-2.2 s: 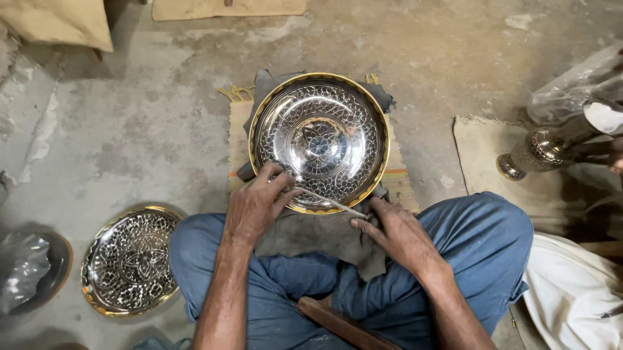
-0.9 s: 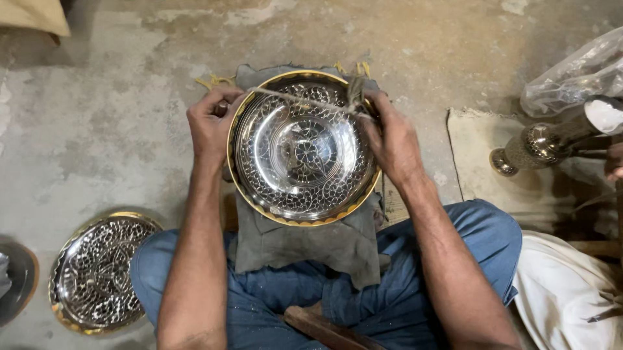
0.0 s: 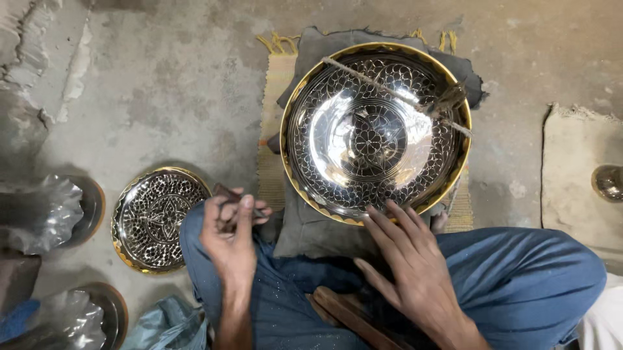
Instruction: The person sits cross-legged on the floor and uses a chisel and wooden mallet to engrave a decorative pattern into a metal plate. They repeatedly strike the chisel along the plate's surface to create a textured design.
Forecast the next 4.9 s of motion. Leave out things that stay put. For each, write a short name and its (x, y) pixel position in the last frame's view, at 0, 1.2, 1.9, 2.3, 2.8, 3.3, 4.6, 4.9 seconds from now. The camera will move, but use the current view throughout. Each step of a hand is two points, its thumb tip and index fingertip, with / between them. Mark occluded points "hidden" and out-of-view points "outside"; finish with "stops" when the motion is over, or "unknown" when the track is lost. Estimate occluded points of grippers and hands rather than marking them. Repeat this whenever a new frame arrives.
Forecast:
small metal chisel: (234, 196) (253, 179) (236, 153) (226, 138) (321, 236) (315, 242) (329, 230) (332, 224)
grey sharpening stone: (274, 144) (274, 144) (294, 129) (254, 132) (335, 221) (331, 222) (322, 229) (323, 228)
wooden stick mallet: (355, 319) (354, 309) (347, 299) (353, 307) (371, 325) stops
left hand: (247, 200)/(242, 193) (265, 185)/(258, 180) (285, 131)/(263, 119) (264, 129)/(223, 128) (356, 239)/(320, 235) (316, 255)/(314, 240) (327, 246)/(328, 228) (330, 239)/(331, 221)
right hand: (358, 263)/(367, 219) (360, 315)/(381, 314) (328, 295)/(345, 294) (356, 291)/(363, 279) (359, 261)/(365, 209) (326, 269)/(356, 203) (331, 252)/(356, 191) (331, 251)/(357, 189)

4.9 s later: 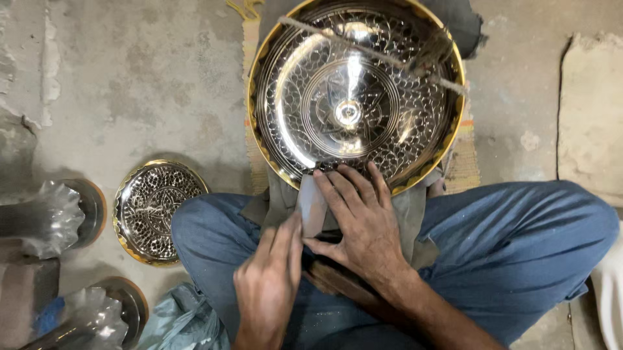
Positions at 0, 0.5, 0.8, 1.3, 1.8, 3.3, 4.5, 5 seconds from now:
grey sharpening stone: (311, 205) (310, 202) (309, 202) (297, 207) (295, 214) (303, 217) (303, 222) (313, 221)
right hand: (302, 237)/(319, 172) (304, 237)/(317, 172) (303, 238)/(317, 173) (298, 242)/(308, 175) (296, 245)/(309, 177) (305, 248)/(314, 179) (304, 247)/(315, 182) (310, 250)/(323, 182)

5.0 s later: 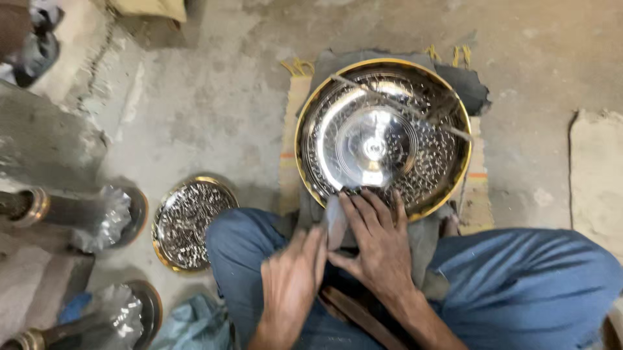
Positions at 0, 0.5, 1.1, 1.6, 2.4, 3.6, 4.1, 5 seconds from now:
knotted rope: (402, 106) (402, 106) (402, 106) (402, 106) (402, 106) (392, 121) (374, 135) (373, 144)
small metal chisel: hidden hidden hidden hidden (275, 229) (274, 101) (285, 104) (239, 206)
grey sharpening stone: (335, 222) (334, 221) (335, 222) (335, 221) (305, 217) (292, 192) stops
left hand: (323, 233)/(322, 221) (325, 229)/(324, 216) (325, 228)/(324, 214) (323, 238)/(322, 222) (301, 251)/(277, 233) (321, 96)/(312, 79) (311, 97)/(305, 79) (252, 207)/(251, 197)
right hand: (327, 255)/(345, 195) (328, 259)/(345, 198) (325, 260)/(344, 197) (326, 261)/(343, 200) (301, 302)/(322, 249) (475, 162)/(473, 142) (496, 244)/(503, 222) (533, 194)/(554, 140)

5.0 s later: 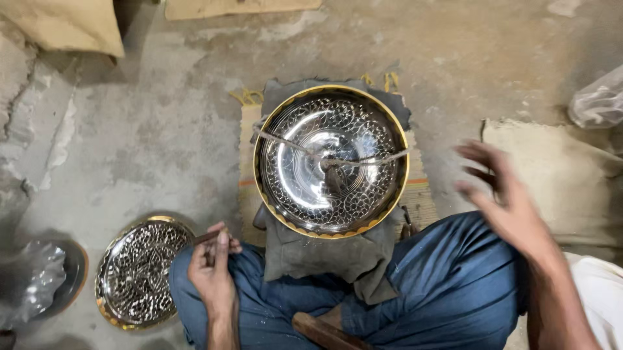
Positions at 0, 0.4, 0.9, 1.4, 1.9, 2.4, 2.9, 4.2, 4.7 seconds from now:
knotted rope: (333, 160) (339, 150) (337, 158) (289, 138) stops
small metal chisel: (209, 236) (226, 262) (236, 256) (226, 215) (222, 199) (230, 183) (252, 172) (264, 185) (269, 172)
wooden stick mallet: (329, 333) (329, 333) (329, 333) (329, 333) (329, 333) (339, 333) (367, 287) (351, 163) (355, 162)
left hand: (224, 236)/(221, 226) (244, 263)/(241, 255) (250, 257)/(245, 249) (239, 221)/(234, 210) (233, 198)/(226, 193) (241, 185)/(233, 175) (263, 179)/(245, 162) (276, 183)/(263, 165) (277, 181)/(263, 161)
right hand: (464, 186)/(470, 142) (413, 161)/(407, 163) (471, 212)/(471, 211) (549, 251)/(559, 242) (375, 212)/(386, 211) (351, 297)/(366, 292) (368, 295)/(366, 263) (360, 184)/(341, 140) (364, 183)/(345, 139)

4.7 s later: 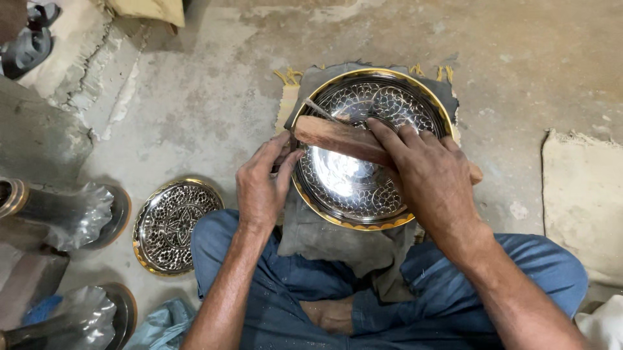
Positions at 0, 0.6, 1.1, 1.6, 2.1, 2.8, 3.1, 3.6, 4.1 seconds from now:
right hand: (389, 169)/(375, 117) (387, 170)/(372, 118) (378, 164)/(370, 117) (379, 161)/(368, 118) (377, 165)/(368, 122) (373, 170)/(361, 120) (381, 169)/(367, 127) (364, 176)/(364, 129) (370, 173)/(367, 136)

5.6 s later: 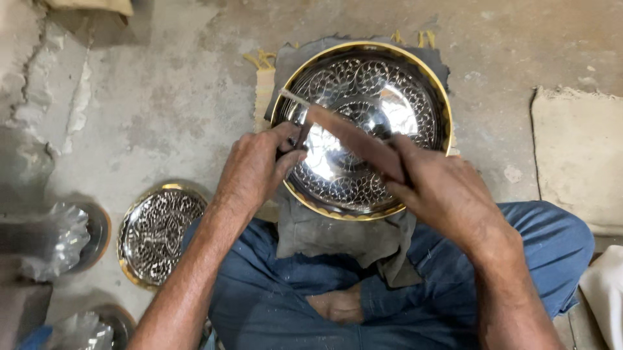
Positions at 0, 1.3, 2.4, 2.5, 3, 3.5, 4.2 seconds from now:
small metal chisel: (303, 134) (305, 138) (273, 160) (270, 175) (278, 161) (283, 163) (283, 156)
wooden stick mallet: (385, 158) (379, 147) (361, 140) (379, 146) (364, 145) (384, 143) (362, 136)
left hand: (301, 158)/(299, 138) (306, 160)/(303, 138) (284, 172)/(269, 161) (286, 172)/(271, 167) (289, 172)/(274, 158) (290, 171)/(277, 154) (293, 170)/(281, 154)
right hand: (383, 185)/(393, 152) (384, 177)/(394, 152) (371, 149)/(369, 128) (377, 153)/(368, 127) (368, 158)/(372, 133) (377, 155)/(376, 130) (369, 157)/(370, 124)

